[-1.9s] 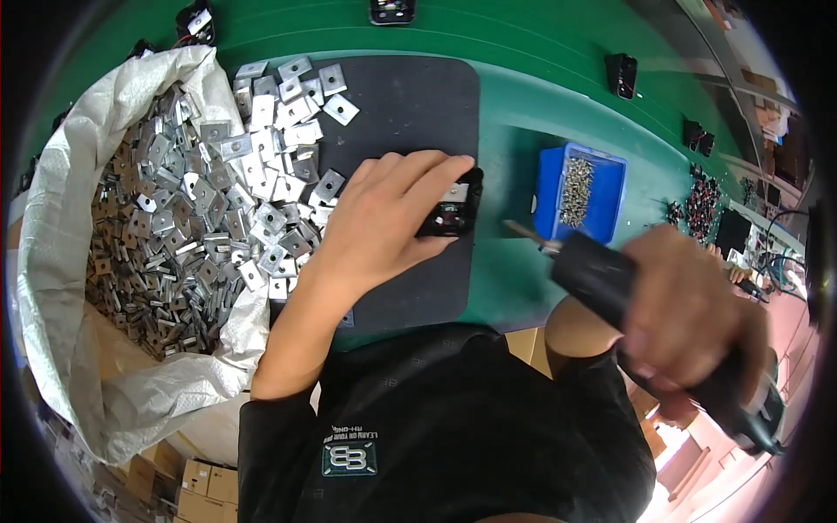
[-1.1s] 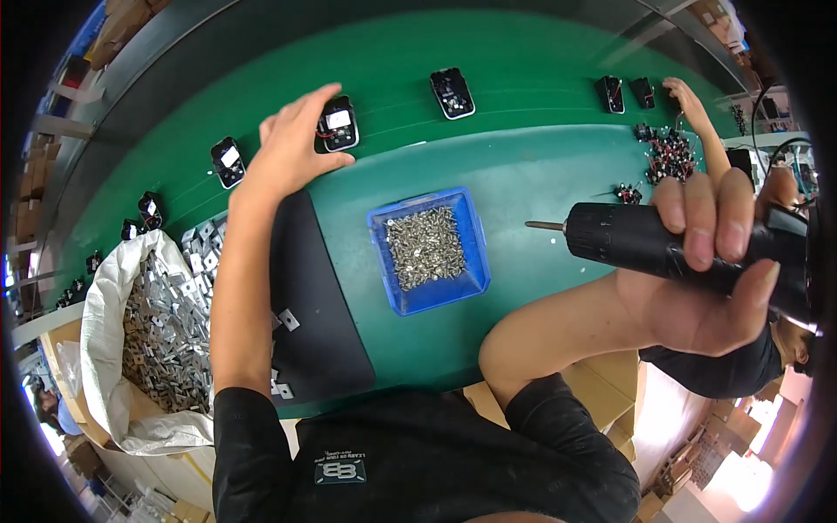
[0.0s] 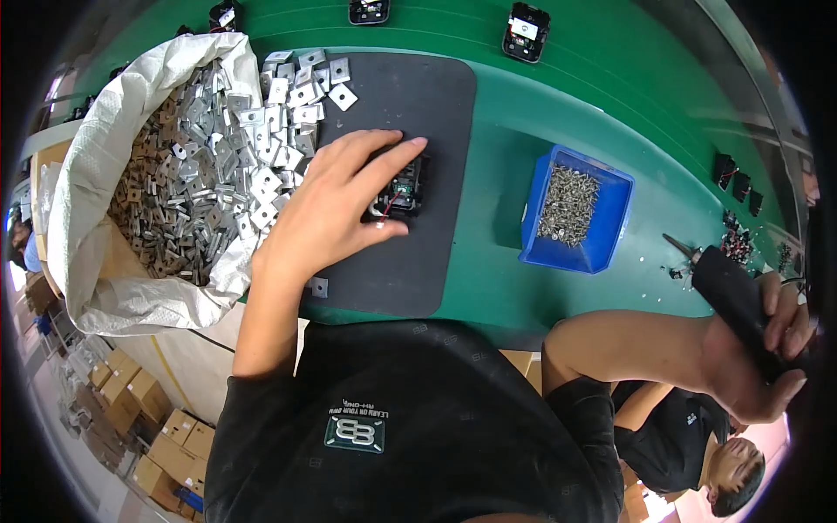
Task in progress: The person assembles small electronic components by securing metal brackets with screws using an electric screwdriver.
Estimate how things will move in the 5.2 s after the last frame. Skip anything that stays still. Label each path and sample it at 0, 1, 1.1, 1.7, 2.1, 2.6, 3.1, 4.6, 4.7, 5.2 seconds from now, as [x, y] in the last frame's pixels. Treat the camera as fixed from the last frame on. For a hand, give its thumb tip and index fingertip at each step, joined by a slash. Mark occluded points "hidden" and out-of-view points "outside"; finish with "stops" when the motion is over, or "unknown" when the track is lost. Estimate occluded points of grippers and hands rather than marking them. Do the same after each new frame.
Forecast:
black electric screwdriver: [748, 314] [672, 288] [673, 306] [669, 321] [669, 302] [673, 310] [669, 346] [618, 395] [614, 399] [584, 391]
black plastic component housing: [399, 184] [416, 186] [416, 186] [416, 186] [414, 185] [422, 191] [421, 182] stops
square metal bracket: hidden hidden [369, 227] [411, 189] [407, 173] [424, 179] stops
left hand: [392, 224]/[416, 139] [374, 241]/[376, 222] [366, 237]/[367, 220] [399, 197]/[393, 184] [403, 177]/[397, 151] [418, 180]/[432, 137] [530, 275]/[557, 250] [483, 329]/[483, 274] [472, 333]/[476, 280] [446, 313]/[448, 269]

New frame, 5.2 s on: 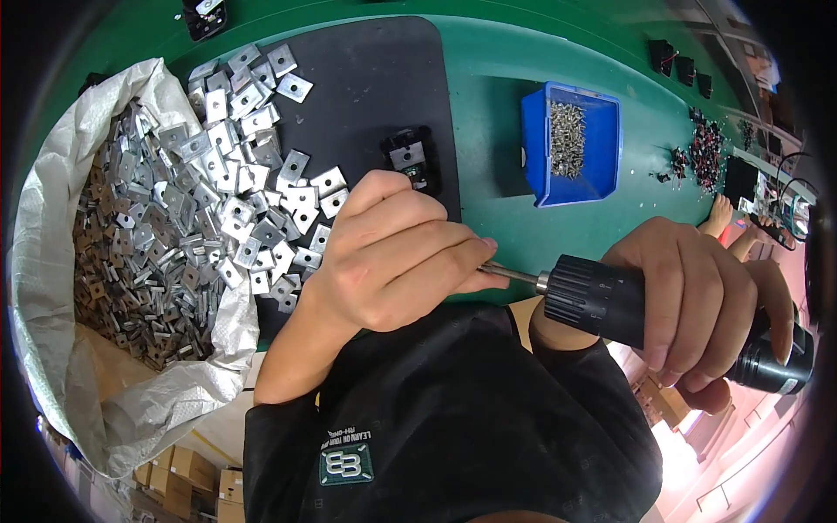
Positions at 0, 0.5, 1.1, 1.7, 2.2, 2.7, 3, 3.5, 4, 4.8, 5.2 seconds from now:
black electric screwdriver: [664, 318] [607, 246] [553, 184] [555, 183] [556, 197] [543, 200] [546, 194] [550, 184] [523, 210] [768, 101] hidden
black plastic component housing: [411, 160] [422, 169] [418, 169] [419, 169] [420, 170] [421, 169] [419, 170] [422, 168] [419, 175] [489, 24] outside
square metal bracket: [408, 156] [408, 155] [409, 154] [419, 151] [420, 154] [421, 154] hidden hidden hidden hidden outside
left hand: [485, 286]/[478, 241] [410, 233]/[423, 122] [411, 214]/[412, 124] [414, 210]/[420, 124] [412, 212]/[422, 123] [412, 213]/[423, 123] [410, 213]/[422, 126] [411, 214]/[425, 128] [405, 219]/[424, 133] [485, 43]/outside [529, 1]/outside
right hand: [698, 422]/[771, 362] [626, 348]/[724, 256] [561, 272]/[652, 166] [566, 279]/[654, 176] [563, 294]/[654, 199] [537, 305]/[639, 214] unknown

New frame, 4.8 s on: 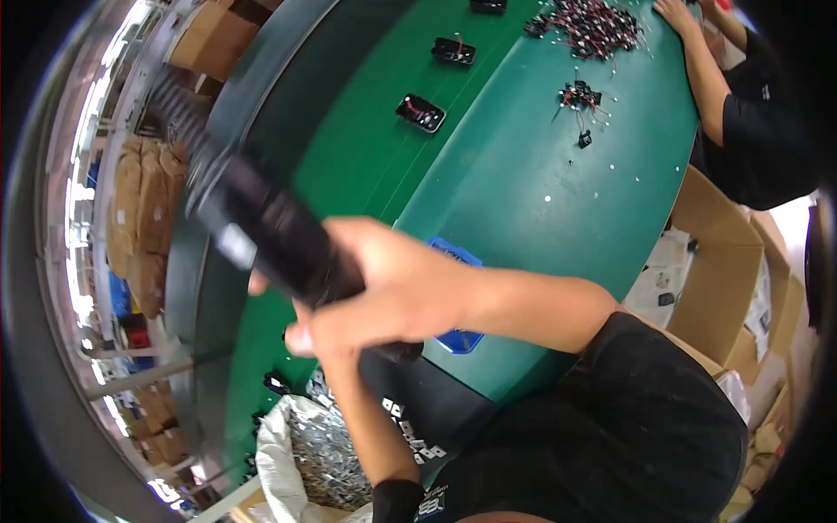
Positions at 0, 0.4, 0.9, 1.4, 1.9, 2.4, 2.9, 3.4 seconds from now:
black electric screwdriver: [294, 255] [244, 392] [303, 420] [320, 377] [369, 302] [448, 273] [463, 290] [467, 307]
black plastic component housing: [360, 279] [338, 231] stops
black plastic component housing: [421, 112] [421, 112] [415, 124] [336, 228] [405, 371] stops
left hand: [367, 295]/[315, 270] [361, 221]/[296, 182] [429, 146]/[401, 121] [363, 247]/[345, 239] [443, 369]/[403, 354] [412, 396]/[390, 381] [414, 399]/[390, 386] [408, 400]/[387, 388]
right hand: [299, 345]/[279, 291] [338, 452]/[283, 392] [342, 484]/[292, 457] [338, 445]/[288, 409] [363, 355]/[331, 310] [428, 304]/[419, 255] [439, 316]/[428, 254] [485, 322]/[436, 248]

